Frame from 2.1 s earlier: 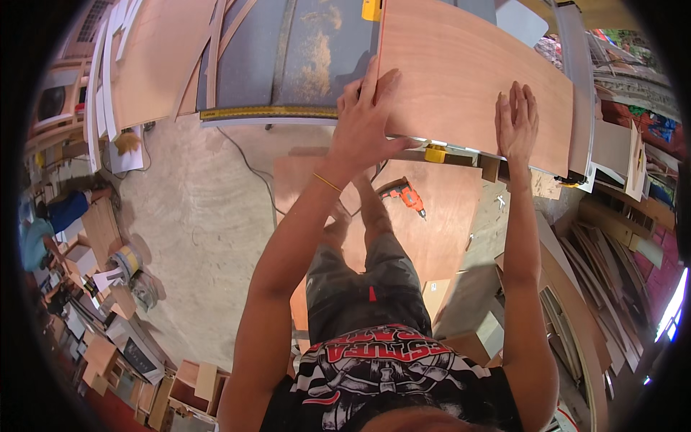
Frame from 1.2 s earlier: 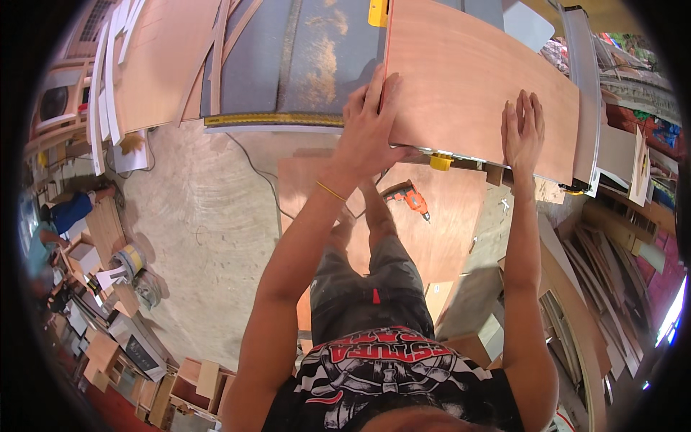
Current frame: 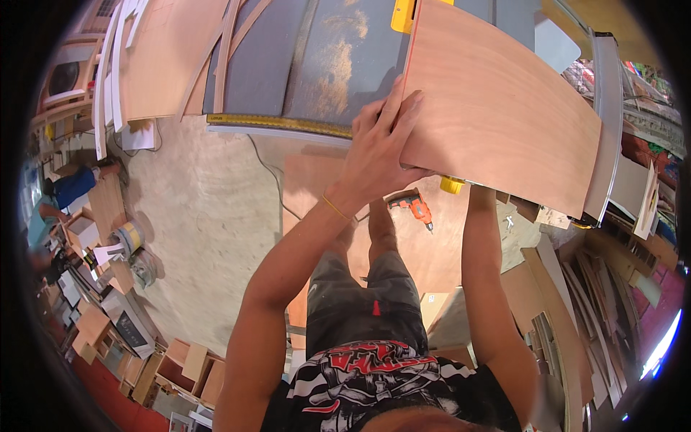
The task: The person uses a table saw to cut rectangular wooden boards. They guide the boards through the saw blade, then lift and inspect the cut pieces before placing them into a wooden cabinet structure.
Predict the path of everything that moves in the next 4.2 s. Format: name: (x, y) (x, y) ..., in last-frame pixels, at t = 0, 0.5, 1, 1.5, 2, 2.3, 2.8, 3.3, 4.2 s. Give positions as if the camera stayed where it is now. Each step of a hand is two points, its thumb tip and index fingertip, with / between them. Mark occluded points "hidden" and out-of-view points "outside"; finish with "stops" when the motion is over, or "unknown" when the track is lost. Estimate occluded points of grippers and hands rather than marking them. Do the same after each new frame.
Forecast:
rectangular plywood board: (507, 110) (507, 118) (491, 114) (460, 113) (453, 116) (453, 114) (451, 113) (489, 112) (513, 127)
left hand: (433, 171)/(423, 101) (432, 174)/(425, 100) (421, 172)/(423, 96) (417, 138)/(418, 98) (407, 141)/(413, 100) (410, 134)/(413, 97) (407, 135)/(412, 97) (420, 171)/(420, 99) (412, 172)/(418, 101)
right hand: (497, 135)/(489, 128) (498, 139)/(491, 131) (469, 195)/(464, 168) (464, 193)/(462, 177) (465, 195)/(457, 183) (470, 196)/(454, 186) (465, 198)/(457, 182) (482, 180)/(479, 169) (459, 149)/(466, 150)

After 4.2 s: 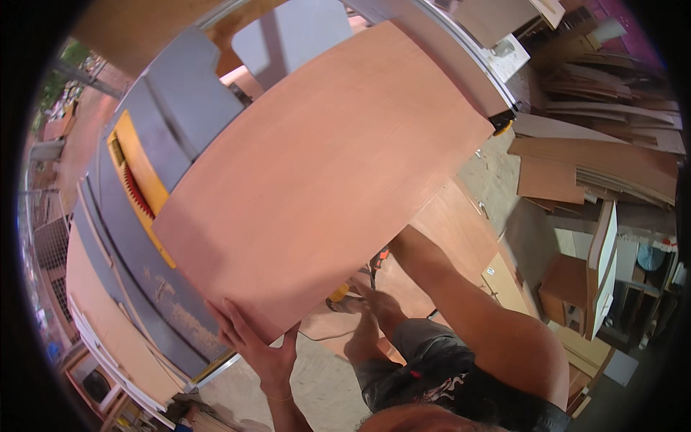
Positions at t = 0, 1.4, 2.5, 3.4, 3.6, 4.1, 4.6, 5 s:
rectangular plywood board: (322, 173) (308, 161) (311, 176) (322, 179) (317, 177) (308, 174) (299, 163) (296, 159)
left hand: (295, 320)/(226, 302) (225, 306)/(220, 299) (235, 314)/(238, 309) (335, 271)/(355, 271) (335, 266)/(355, 265) (332, 250)/(353, 249) (328, 239)/(350, 237) (322, 236)/(344, 233)
right hand: (350, 196)/(358, 185) (264, 98)/(286, 79) (249, 115)/(266, 97) (304, 101)/(333, 57) (302, 101)/(331, 57) (299, 90)/(326, 49) (295, 86)/(320, 45) (290, 82)/(315, 42)

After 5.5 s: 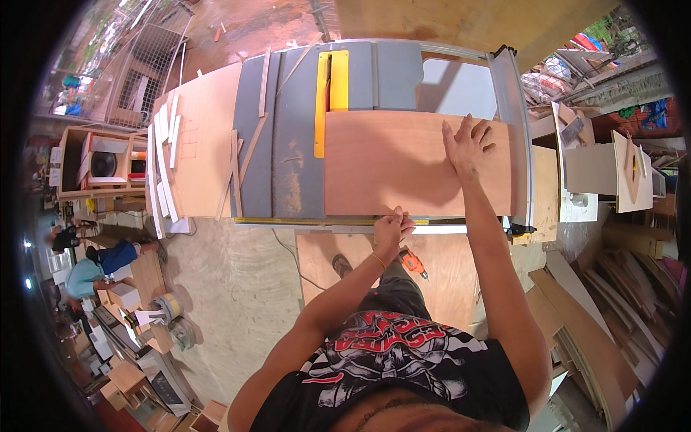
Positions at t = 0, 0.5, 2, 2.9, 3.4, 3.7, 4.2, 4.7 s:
rectangular plywood board: (419, 162) (420, 159) (419, 147) (416, 139) (415, 134) (415, 131) (415, 125) (414, 120)
left hand: (398, 206)/(406, 216) (398, 203)/(407, 212) (399, 191)/(407, 200) (398, 184)/(406, 195) (399, 179)/(407, 190) (400, 176)/(408, 186) (399, 170)/(407, 180) (399, 165)/(407, 175)

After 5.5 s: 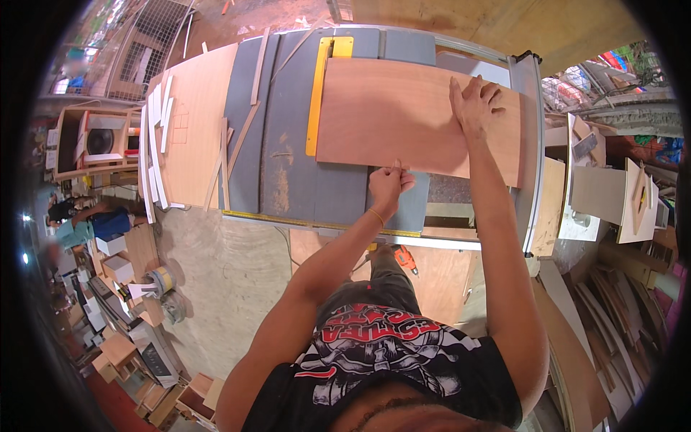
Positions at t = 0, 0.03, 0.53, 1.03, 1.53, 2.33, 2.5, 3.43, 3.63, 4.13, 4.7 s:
rectangular plywood board: (419, 112) (419, 112) (418, 108) (419, 105) (419, 101) (419, 95) (420, 94) (427, 95) (427, 93) (424, 88) (423, 82)
left hand: (397, 159)/(405, 171) (397, 159)/(405, 170) (398, 154)/(405, 166) (398, 149)/(404, 162) (397, 145)/(405, 158) (398, 137)/(405, 150) (398, 136)/(404, 149) (397, 131)/(404, 142) (395, 130)/(403, 141) (399, 126)/(405, 135) (399, 122)/(405, 132)

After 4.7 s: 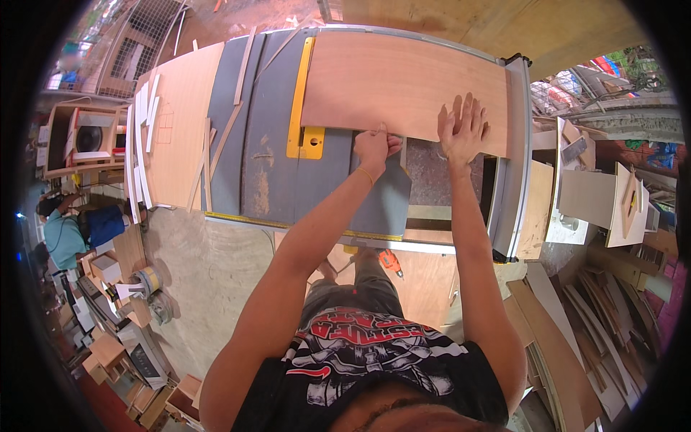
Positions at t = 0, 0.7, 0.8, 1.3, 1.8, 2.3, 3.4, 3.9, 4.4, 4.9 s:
rectangular plywood board: (408, 83) (408, 79) (409, 77) (408, 72) (409, 66) (409, 55) (413, 40) (404, 32) (414, 35) (416, 36)
left hand: (383, 124)/(388, 134) (383, 118)/(391, 130) (384, 117)/(391, 128) (384, 111)/(391, 122) (385, 103)/(392, 113) (387, 90)/(394, 100) (388, 68)/(392, 76) (391, 70)/(395, 80) (316, 268)/(323, 267) (278, 201)/(271, 203)
right hand: (452, 115)/(468, 102) (454, 111)/(468, 98) (454, 111)/(468, 98) (454, 106)/(466, 92) (454, 98)/(466, 85) (454, 87)/(466, 75) (454, 66)/(466, 52) (443, 59)/(453, 47) (449, 62)/(461, 51) (449, 63)/(461, 52)

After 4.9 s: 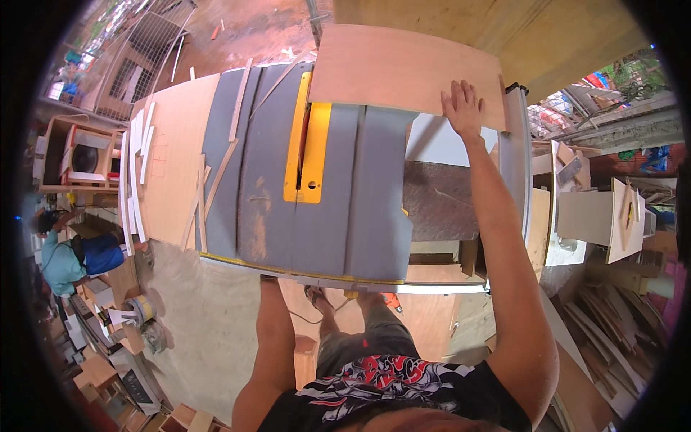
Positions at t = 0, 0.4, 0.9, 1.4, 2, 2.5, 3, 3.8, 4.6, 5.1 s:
rectangular plywood board: (410, 69) (406, 70) (414, 73) (407, 67) (394, 35) outside (174, 246) (143, 368) (147, 383) (149, 378)
left hand: (274, 242)/(267, 243) (271, 247)/(262, 248) (309, 288)/(310, 279) (284, 329)/(287, 329) (302, 385)/(308, 388) (226, 299)/(237, 295) (173, 323)/(179, 309) (167, 402)/(167, 393) (190, 426)/(188, 418) (192, 417)/(190, 411)
right hand: (444, 96)/(456, 83) (441, 96)/(454, 82) (444, 123)/(443, 89) (455, 95)/(441, 75) (439, 28)/(440, 22) unknown

